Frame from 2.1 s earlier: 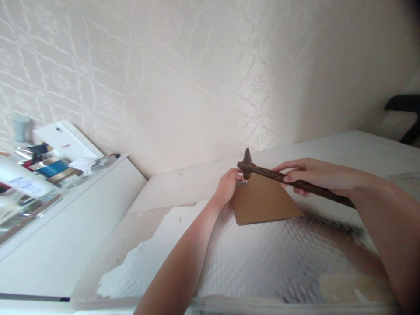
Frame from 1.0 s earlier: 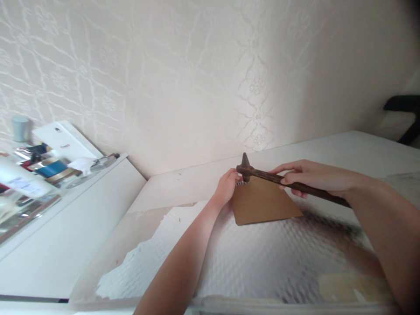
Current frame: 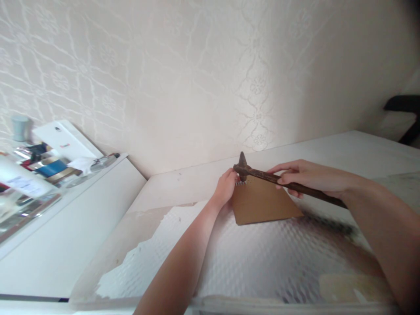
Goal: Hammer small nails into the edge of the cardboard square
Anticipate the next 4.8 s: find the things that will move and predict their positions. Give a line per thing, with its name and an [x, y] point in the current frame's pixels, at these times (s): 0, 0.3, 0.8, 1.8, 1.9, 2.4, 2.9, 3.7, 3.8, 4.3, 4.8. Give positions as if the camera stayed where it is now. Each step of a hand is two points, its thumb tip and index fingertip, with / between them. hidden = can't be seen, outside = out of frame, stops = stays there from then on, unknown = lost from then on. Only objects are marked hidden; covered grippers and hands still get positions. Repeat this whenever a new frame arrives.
wooden-handled hammer: [289, 184] [291, 184] [289, 184] [292, 183] [293, 182] [288, 164] [307, 172] [306, 176] stops
small metal nail: hidden hidden hidden hidden hidden hidden hidden hidden hidden [178, 180] [188, 161]
left hand: [235, 174]/[242, 177] [235, 176]/[240, 179] [236, 176]/[240, 179] [237, 177]/[243, 177] [238, 177]/[243, 177] [236, 177]/[244, 174] [235, 176]/[243, 175] [200, 169]/[202, 166] [187, 168]/[188, 165] [181, 174]/[179, 174] [196, 163]/[195, 162]
right hand: [277, 186]/[263, 178] [278, 185]/[263, 177] [277, 185]/[263, 178] [280, 184]/[266, 177] [280, 183]/[266, 177] [284, 168]/[280, 157] [295, 169]/[294, 159] [265, 173]/[259, 167] [261, 176]/[255, 172] stops

